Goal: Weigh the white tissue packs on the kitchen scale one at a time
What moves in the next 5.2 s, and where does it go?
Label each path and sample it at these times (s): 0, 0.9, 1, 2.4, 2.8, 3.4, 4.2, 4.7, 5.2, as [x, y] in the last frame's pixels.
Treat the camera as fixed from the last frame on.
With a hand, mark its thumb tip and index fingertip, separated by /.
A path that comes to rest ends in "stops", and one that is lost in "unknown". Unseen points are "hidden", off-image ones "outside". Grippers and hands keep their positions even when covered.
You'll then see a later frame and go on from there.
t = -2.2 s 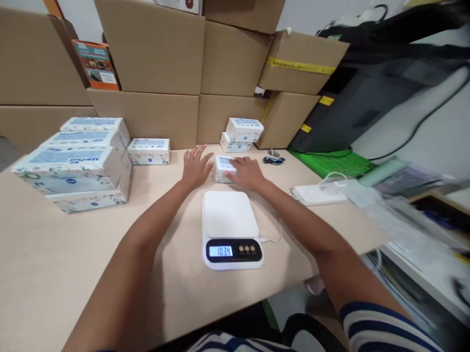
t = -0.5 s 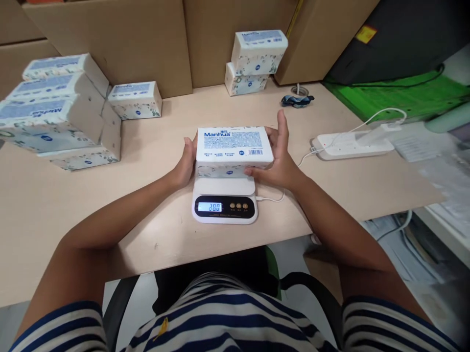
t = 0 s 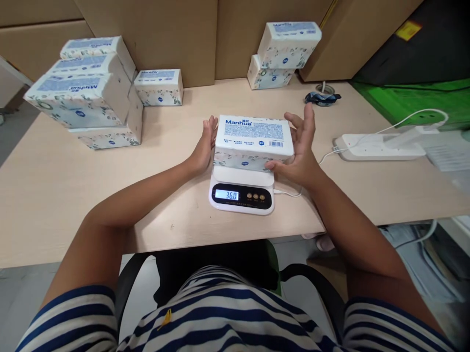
white Manhua tissue pack: [253, 143] [252, 142] [254, 141] hidden hidden [154, 70] [146, 57] stops
white Manhua tissue pack: [289, 45] [289, 45] [289, 45] [289, 45] [289, 45] [289, 45] [289, 45] [290, 26] [291, 1]

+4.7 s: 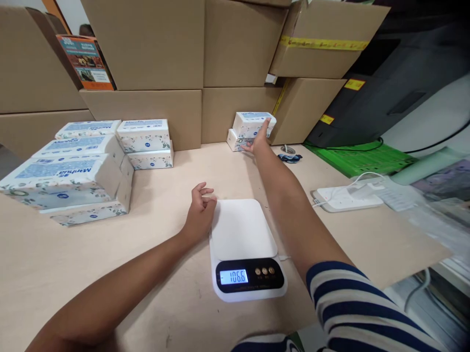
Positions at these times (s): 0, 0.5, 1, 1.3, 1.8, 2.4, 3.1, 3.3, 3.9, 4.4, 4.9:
white Manhua tissue pack: [258, 118] [259, 106] [255, 215] [244, 216] [238, 215] [238, 215] [250, 222] [249, 222] [247, 222] [246, 220] [240, 218]
left hand: [211, 197]/[204, 185] [213, 196]/[205, 183] [195, 181]/[211, 185] [199, 181]/[216, 187] [202, 176]/[221, 193] [192, 176]/[210, 183] [222, 189]/[225, 192] [223, 185]/[229, 198] [248, 214]/[243, 206] [238, 207]/[236, 195] [242, 251]/[222, 185]

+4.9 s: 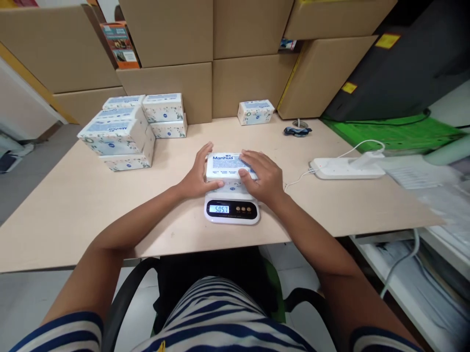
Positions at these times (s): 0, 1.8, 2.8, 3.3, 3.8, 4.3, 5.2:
white Manhua tissue pack: [229, 172] [230, 170] [227, 170] [225, 172] [223, 172] [178, 148] [163, 141]
left hand: [225, 190]/[217, 146] [221, 192]/[206, 149] [222, 193]/[209, 150] [220, 196]/[205, 156] [218, 188]/[204, 153] [176, 157]/[160, 140] [183, 165]/[172, 150]
right hand: [239, 169]/[234, 156] [252, 173]/[249, 150] [251, 174]/[250, 153] [245, 185]/[249, 157] [236, 185]/[249, 156] [193, 156]/[194, 140] [176, 148]/[176, 135]

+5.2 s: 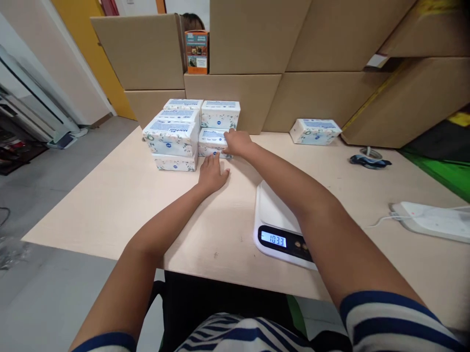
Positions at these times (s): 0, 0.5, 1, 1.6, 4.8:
white Manhua tissue pack: [315, 131] [315, 131] [301, 144] [285, 160] [301, 188]
left hand: [226, 170]/[217, 153] [226, 168]/[217, 153] [227, 172]/[220, 158] [226, 168]/[221, 151] [251, 176]/[263, 169]
right hand: [222, 152]/[224, 138] [266, 129]/[271, 132] unknown

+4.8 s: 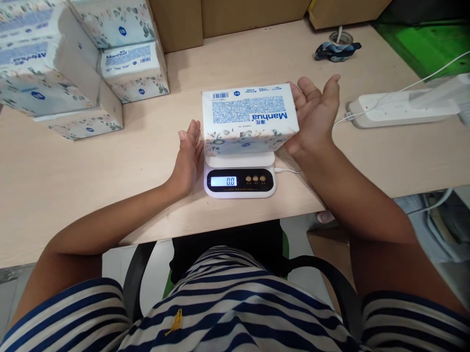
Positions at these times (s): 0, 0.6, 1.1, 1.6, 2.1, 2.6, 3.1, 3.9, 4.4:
white Manhua tissue pack: [248, 119] [246, 120] [225, 136] [211, 26] [119, 59] [116, 58] [107, 32] stops
left hand: [172, 122]/[195, 107] [173, 125]/[199, 108] [195, 179]/[166, 120] [148, 117]/[156, 94] [188, 129]/[192, 124] [188, 131]/[193, 125] [184, 128]/[186, 122] [201, 128]/[200, 124] [204, 133]/[204, 125]
right hand: [340, 68]/[290, 71] [332, 78]/[287, 77] [228, 169]/[282, 94] [216, 105]/outside [130, 71]/[128, 29] [136, 73]/[127, 41] [250, 99]/[255, 60] [253, 116]/[252, 97] [252, 119]/[248, 101]

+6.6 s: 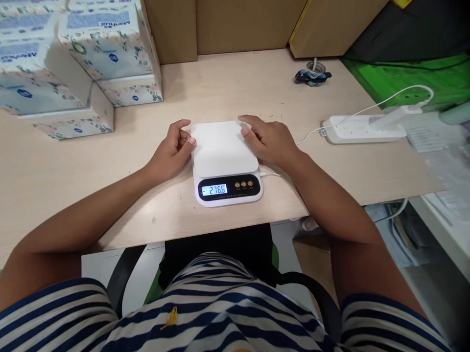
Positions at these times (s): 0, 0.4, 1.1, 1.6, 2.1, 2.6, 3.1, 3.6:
white Manhua tissue pack: [109, 41] [109, 41] [109, 41] [109, 41] [109, 41] [108, 66] [117, 66] [115, 67]
left hand: [194, 139]/[190, 123] [195, 141]/[189, 124] [194, 141]/[189, 123] [196, 142]/[189, 124] [192, 142]/[191, 132] [189, 145]/[189, 135] stops
right hand: [240, 129]/[236, 120] [239, 128]/[236, 119] [237, 131]/[237, 121] [235, 131]/[236, 121] [246, 92]/[251, 75] [79, 52]/[87, 7] [117, 89]/[119, 51] [120, 89]/[105, 22]

